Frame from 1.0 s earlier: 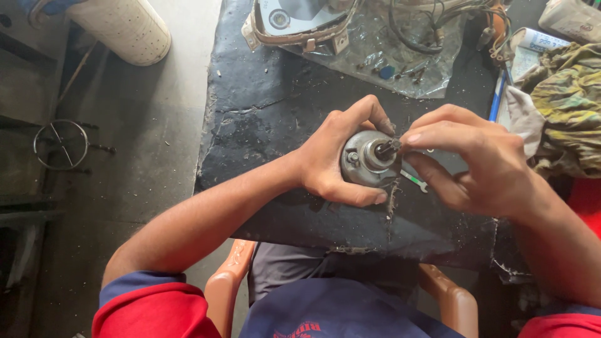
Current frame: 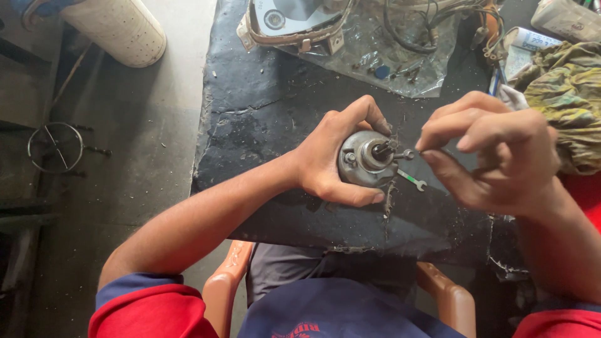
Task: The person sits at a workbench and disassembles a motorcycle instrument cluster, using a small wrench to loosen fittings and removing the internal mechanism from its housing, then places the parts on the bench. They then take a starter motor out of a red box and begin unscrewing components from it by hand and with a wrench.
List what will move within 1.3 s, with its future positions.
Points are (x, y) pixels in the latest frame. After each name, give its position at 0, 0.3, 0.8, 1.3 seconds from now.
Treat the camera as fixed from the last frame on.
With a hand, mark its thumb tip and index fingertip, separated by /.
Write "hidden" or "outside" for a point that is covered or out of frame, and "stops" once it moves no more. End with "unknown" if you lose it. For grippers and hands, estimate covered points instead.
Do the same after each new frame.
long metal bolt: (404, 155) (404, 154) (399, 137) (403, 161)
right hand: (421, 155)/(465, 133) (411, 169)/(443, 132) (417, 132)/(412, 119) (419, 181)/(422, 168)

